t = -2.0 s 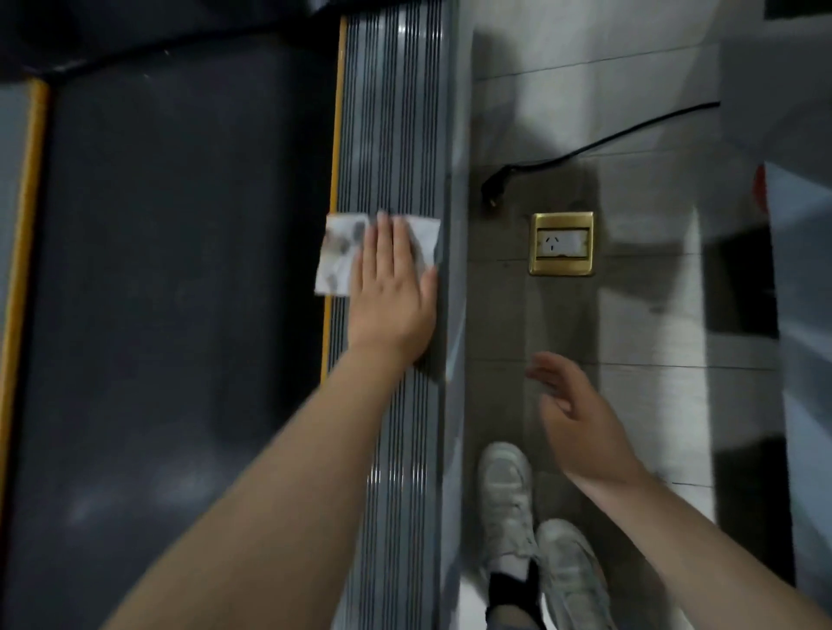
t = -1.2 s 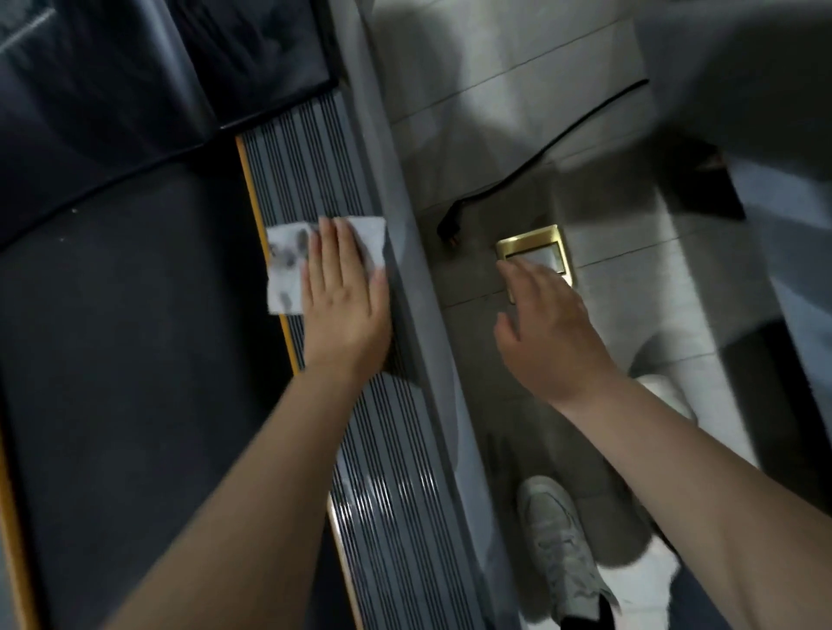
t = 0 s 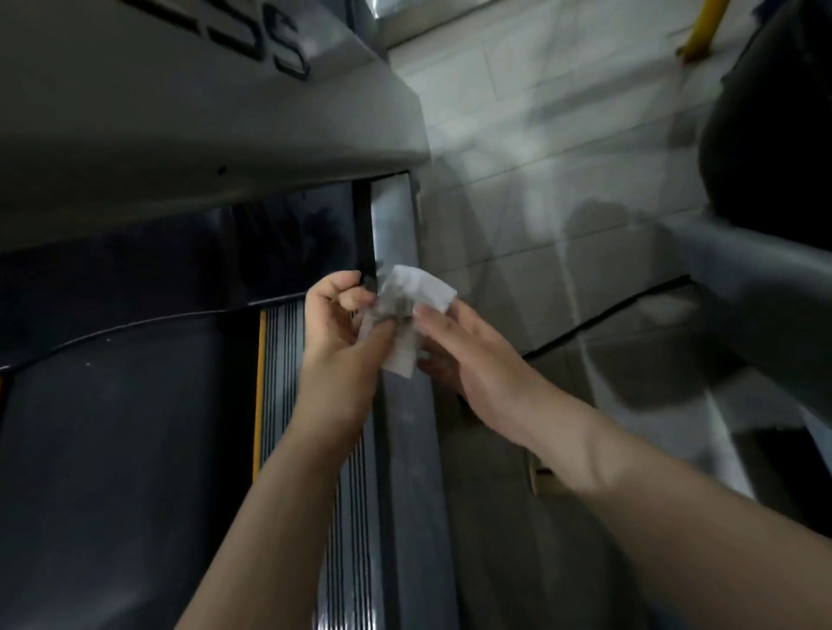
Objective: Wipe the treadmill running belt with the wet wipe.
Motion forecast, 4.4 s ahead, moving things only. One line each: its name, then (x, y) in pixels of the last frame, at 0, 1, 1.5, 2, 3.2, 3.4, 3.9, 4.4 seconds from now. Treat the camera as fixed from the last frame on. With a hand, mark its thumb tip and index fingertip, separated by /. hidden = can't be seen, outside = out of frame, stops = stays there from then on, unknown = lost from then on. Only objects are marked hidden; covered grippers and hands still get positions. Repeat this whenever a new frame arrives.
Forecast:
white wet wipe: (407, 316) (407, 195) (396, 235) (418, 290) (438, 478) (407, 511) (462, 609) outside
left hand: (389, 323)/(370, 280) (362, 241)/(363, 198) (354, 233)/(359, 196) (355, 236)/(364, 199) (341, 561)/(351, 489) (336, 556)/(352, 489) (334, 554)/(354, 486) (329, 553)/(354, 491)
right hand: (407, 309)/(408, 299) (401, 202)/(392, 202) (379, 274)/(386, 238) (392, 299)/(401, 282) (413, 497)/(414, 460) (417, 558)/(405, 501) (436, 624)/(422, 588) outside

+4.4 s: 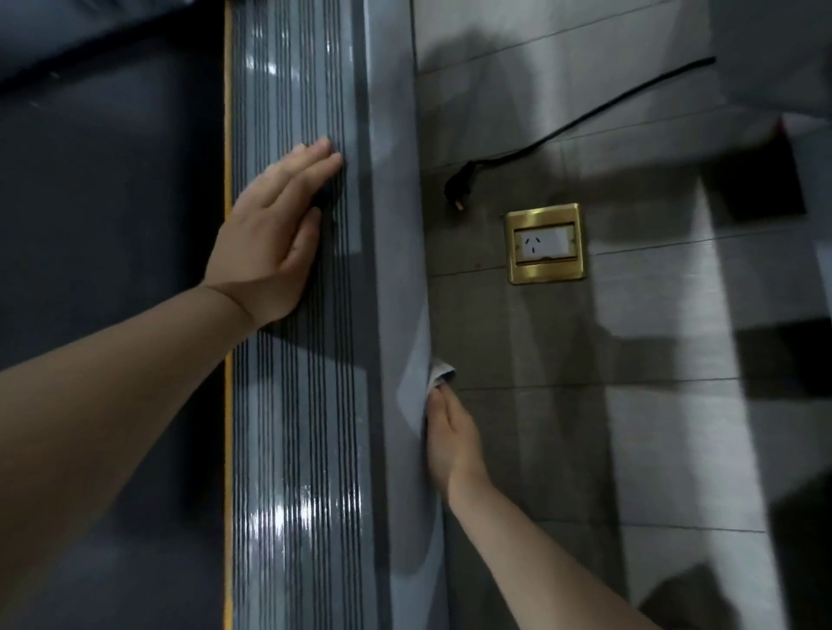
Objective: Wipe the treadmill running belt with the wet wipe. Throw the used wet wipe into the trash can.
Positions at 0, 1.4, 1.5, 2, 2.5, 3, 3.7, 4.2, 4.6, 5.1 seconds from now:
white wet wipe: (441, 375) (439, 481) (407, 555) (431, 619) outside outside outside outside outside outside
left hand: (308, 212)/(334, 155) (323, 561)/(317, 476) (321, 562)/(315, 477) (315, 547)/(315, 488) outside/(340, 616) outside outside outside outside outside
right hand: (429, 384)/(408, 373) (407, 510)/(406, 459) (373, 617)/(379, 507) outside/(390, 587) outside outside outside outside outside outside

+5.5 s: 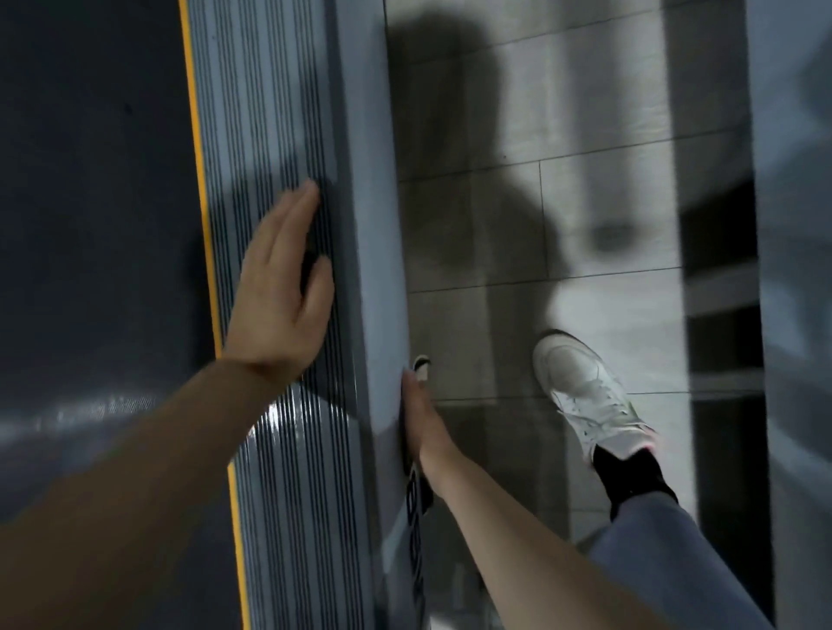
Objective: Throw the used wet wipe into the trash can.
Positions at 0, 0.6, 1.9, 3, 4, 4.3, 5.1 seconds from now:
white wet wipe: (421, 369) (419, 407) outside outside hidden hidden hidden
left hand: (319, 260)/(308, 189) (317, 391)/(314, 326) outside/(328, 601) outside/(327, 617) unknown
right hand: (407, 364)/(391, 362) (403, 405)/(394, 406) outside outside unknown

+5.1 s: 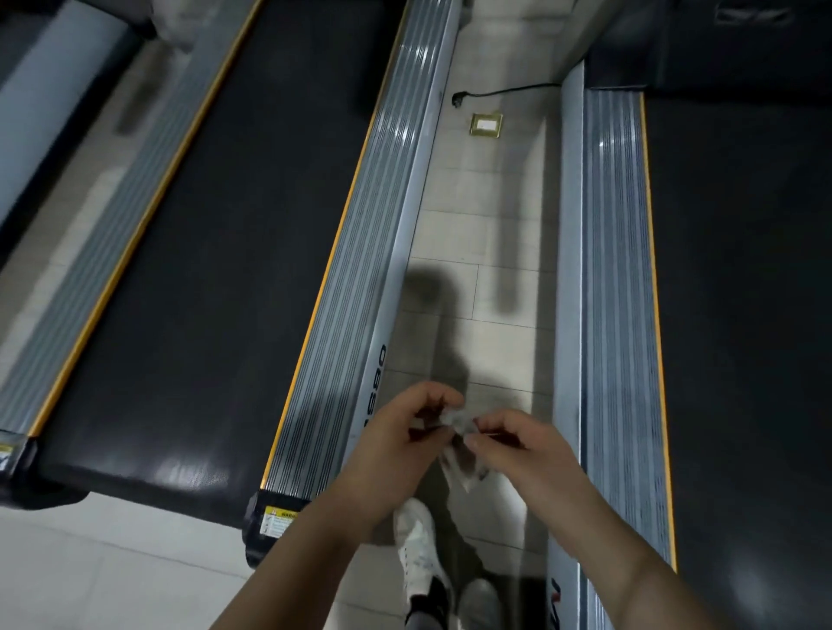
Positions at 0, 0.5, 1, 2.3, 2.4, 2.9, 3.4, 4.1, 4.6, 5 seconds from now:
white wet wipe: (462, 442) (494, 269) (520, 175) (367, 91) (363, 79) (376, 18) outside (276, 7) outside outside
left hand: (445, 430)/(462, 404) (402, 275)/(414, 256) (431, 190)/(436, 177) (335, 130)/(329, 115) (335, 120)/(327, 105) (314, 64)/(303, 53) (311, 53)/(304, 48) (308, 61)/(306, 51) stops
right hand: (465, 436)/(463, 432) (502, 267)/(497, 257) (523, 172)/(521, 170) (366, 84)/(366, 85) (361, 72)/(361, 72) (373, 10)/(375, 10) outside (270, 22)/(270, 8) (342, 8)/outside (329, 17)/(341, 2)

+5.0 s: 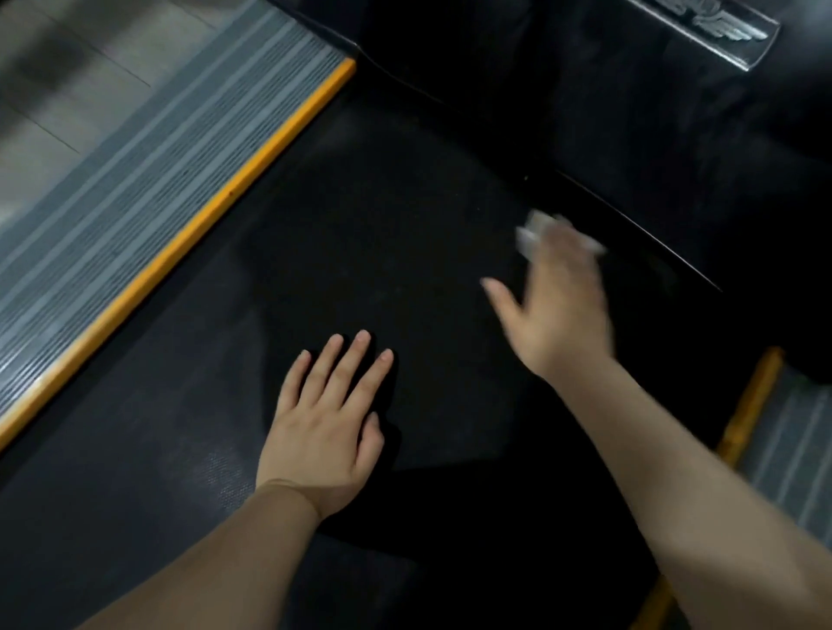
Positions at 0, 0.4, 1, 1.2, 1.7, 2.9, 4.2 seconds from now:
white wet wipe: (556, 239) (318, 204) (444, 228) (347, 222) (486, 301) (530, 489) (482, 589)
left hand: (371, 417)/(381, 354) (370, 417)/(381, 353) (370, 414)/(382, 352) (369, 415)/(381, 353) (356, 416)/(362, 359) (237, 501)/(246, 428) (234, 500)/(244, 428)
right hand: (498, 287)/(555, 238) (288, 258)/(312, 190) (389, 279)/(419, 219) (333, 269)/(331, 216) (410, 347)/(446, 288) (532, 523)/(515, 502) (498, 616)/(484, 584)

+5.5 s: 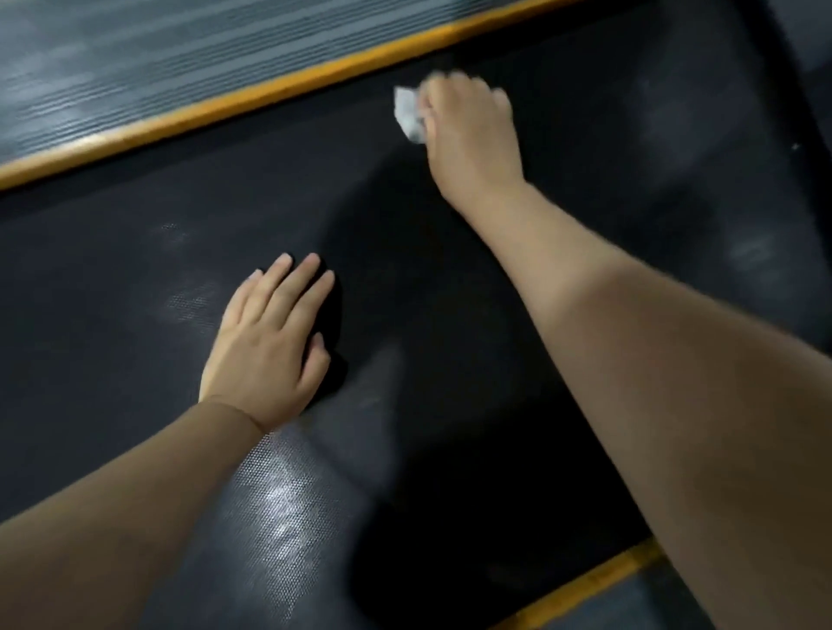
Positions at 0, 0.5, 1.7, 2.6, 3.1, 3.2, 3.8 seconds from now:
white wet wipe: (412, 113) (500, 342) (342, 127) (351, 187) (405, 490) (426, 552) (325, 159)
left hand: (316, 333)/(321, 272) (320, 332)/(320, 271) (316, 336)/(319, 272) (301, 337)/(316, 276) (297, 326)/(313, 274) (297, 328)/(312, 279) (239, 353)/(214, 297)
right hand: (437, 119)/(425, 108) (515, 345)/(494, 333) (361, 108)/(361, 108) (361, 177)/(362, 171) (422, 492)/(411, 508) (440, 560)/(428, 577) (347, 155)/(345, 153)

